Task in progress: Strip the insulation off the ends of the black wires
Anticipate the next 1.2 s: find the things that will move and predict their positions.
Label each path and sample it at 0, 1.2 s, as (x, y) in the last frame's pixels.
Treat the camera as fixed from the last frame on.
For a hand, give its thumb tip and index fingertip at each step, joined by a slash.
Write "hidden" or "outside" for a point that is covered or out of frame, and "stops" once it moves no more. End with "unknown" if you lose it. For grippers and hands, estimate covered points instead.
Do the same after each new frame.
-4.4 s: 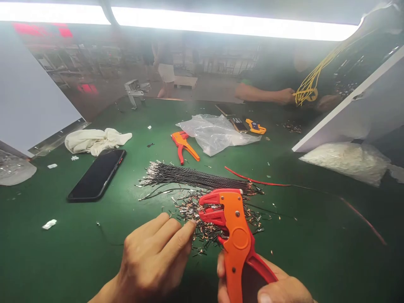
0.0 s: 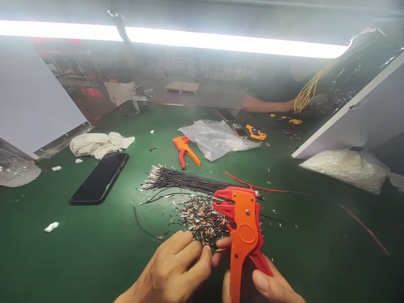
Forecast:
orange and red wire stripper: (245, 229) (254, 247)
single black wire: (151, 236) (194, 220)
left hand: (205, 256)/(212, 256) (175, 223)/(187, 222)
right hand: (256, 272)/(229, 251) outside/(225, 267)

